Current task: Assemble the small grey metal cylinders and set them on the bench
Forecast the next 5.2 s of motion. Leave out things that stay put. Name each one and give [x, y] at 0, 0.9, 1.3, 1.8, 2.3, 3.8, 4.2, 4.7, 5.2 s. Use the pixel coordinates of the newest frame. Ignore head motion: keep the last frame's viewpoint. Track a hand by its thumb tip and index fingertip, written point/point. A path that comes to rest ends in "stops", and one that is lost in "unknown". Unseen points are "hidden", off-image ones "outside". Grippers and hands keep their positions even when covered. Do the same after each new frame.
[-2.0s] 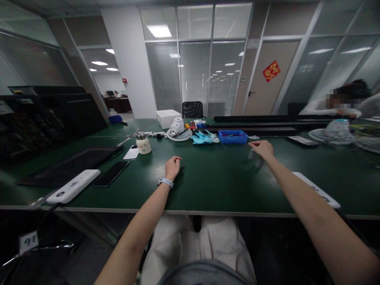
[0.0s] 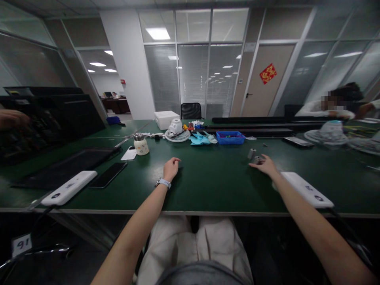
small grey metal cylinder: hidden [191, 164] [194, 162] [197, 161] [253, 159] hidden hidden hidden hidden
small dark screw: hidden [188, 160] [183, 157] [181, 165] [181, 165] [266, 149] [266, 155] [265, 156] hidden
left hand: [176, 161]/[180, 161] [191, 160]/[191, 159] [183, 157]/[183, 157] [176, 159]/[176, 157] [173, 162]/[176, 160] stops

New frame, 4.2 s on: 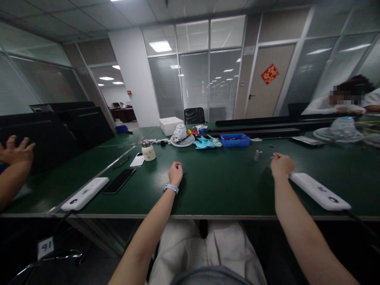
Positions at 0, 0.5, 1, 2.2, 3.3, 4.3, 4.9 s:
small grey metal cylinder: [258, 156] [258, 156] [257, 155] [204, 167] [225, 159] [262, 157] [262, 157]
small dark screw: [258, 151] [258, 151] hidden [201, 163] [187, 169] [187, 169] [262, 151]
left hand: [179, 166]/[181, 165] [179, 166]/[181, 165] [180, 167]/[181, 165] [199, 161]/[199, 161] [175, 168]/[179, 170] [176, 169]/[181, 170] [178, 169]/[182, 170]
right hand: [275, 156]/[275, 155] [274, 156]/[275, 155] [255, 155]/[261, 157] [198, 172]/[199, 166] [222, 160]/[223, 155] [186, 170]/[188, 168] [262, 148]/[265, 149]

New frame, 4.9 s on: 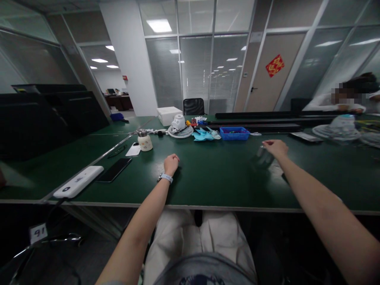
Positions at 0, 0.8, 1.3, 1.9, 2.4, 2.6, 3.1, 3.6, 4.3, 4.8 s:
small grey metal cylinder: [269, 158] [269, 158] [272, 155] [200, 156] [202, 157] [200, 157] [200, 157] [232, 155] [271, 156] [271, 156]
small dark screw: hidden hidden hidden [199, 153] [200, 153] [195, 148] [185, 159] [184, 160] [184, 160] [200, 158]
left hand: [175, 160]/[179, 161] [175, 160]/[179, 162] [175, 160]/[180, 162] [177, 160]/[181, 161] [200, 152]/[198, 151] [194, 149]/[193, 149] [184, 156]/[181, 154] [177, 152]/[178, 155] stops

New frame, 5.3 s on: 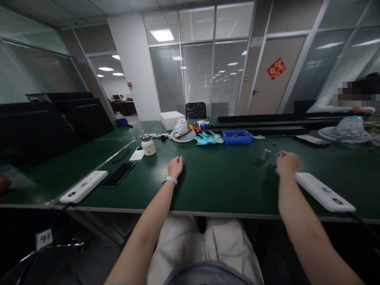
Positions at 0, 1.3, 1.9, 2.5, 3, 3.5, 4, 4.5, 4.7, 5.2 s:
small grey metal cylinder: [265, 155] [227, 155] [203, 162] [201, 162] [201, 162] [262, 152] stops
small dark screw: [267, 150] hidden [199, 158] [191, 161] [188, 164] [188, 164] [188, 164] [215, 151] [255, 144] [263, 148]
left hand: [182, 157]/[184, 161] [183, 158]/[184, 162] [197, 158]/[194, 156] [191, 160]/[189, 160] [179, 153]/[180, 157] [181, 154]/[182, 158] stops
right hand: [282, 154]/[282, 153] [226, 152]/[232, 143] [198, 168]/[203, 155] [199, 168]/[201, 160] [199, 165]/[199, 157] [252, 156]/[264, 147] [202, 160]/[203, 156] [216, 151]/[216, 151] [254, 144]/[256, 145] [264, 148]/[265, 148]

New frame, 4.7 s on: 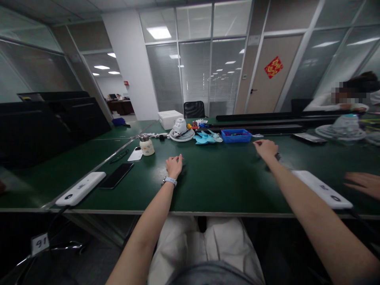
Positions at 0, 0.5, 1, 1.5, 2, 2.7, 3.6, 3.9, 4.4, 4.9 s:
small grey metal cylinder: [277, 157] [276, 157] [275, 158] [274, 158] [237, 155] [197, 163] [197, 161] [198, 161] [260, 155] [272, 159]
small dark screw: [254, 142] [261, 147] stops
small dark screw: hidden hidden hidden hidden [235, 151] [197, 158] [183, 162] stops
left hand: [181, 155]/[182, 159] [181, 155]/[183, 160] [181, 155]/[183, 160] [182, 156]/[183, 160] [184, 157]/[184, 160] [196, 157]/[196, 157] [183, 160]/[180, 161] [173, 158]/[176, 157] [171, 159]/[176, 159] [171, 159]/[176, 161]
right hand: [253, 143]/[254, 144] [263, 147]/[263, 147] [261, 148]/[264, 148] [264, 154]/[281, 147] [231, 159]/[235, 152] [192, 167]/[195, 158] [191, 167]/[194, 157] [195, 165]/[196, 157] [253, 157]/[259, 152] [225, 156]/[226, 151]

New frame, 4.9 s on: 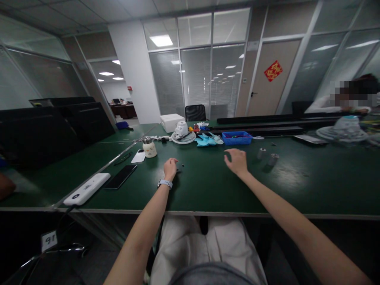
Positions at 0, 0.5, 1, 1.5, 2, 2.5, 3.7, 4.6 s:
small grey metal cylinder: [261, 154] [261, 154] [261, 154] [261, 154] [261, 154] [261, 154] [204, 161] [201, 161]
small dark screw: [262, 149] [262, 149] [262, 149] [262, 149] [262, 149] [262, 149] [199, 159] [185, 165]
small dark screw: [183, 165] [184, 166] [275, 149] [274, 153] [275, 153] hidden [275, 155] [275, 155]
left hand: [173, 161]/[178, 162] [172, 163]/[176, 167] [173, 164]/[177, 169] [173, 164]/[177, 168] [174, 164]/[178, 168] [174, 164]/[178, 168] [198, 160]/[196, 158] [186, 164]/[183, 164]
right hand: [226, 157]/[227, 152] [185, 166]/[186, 165] [274, 150]/[274, 149] [276, 154]/[277, 153] [277, 153]/[277, 153] [274, 153]/[280, 151] [198, 163]/[201, 159] [197, 165]/[200, 156]

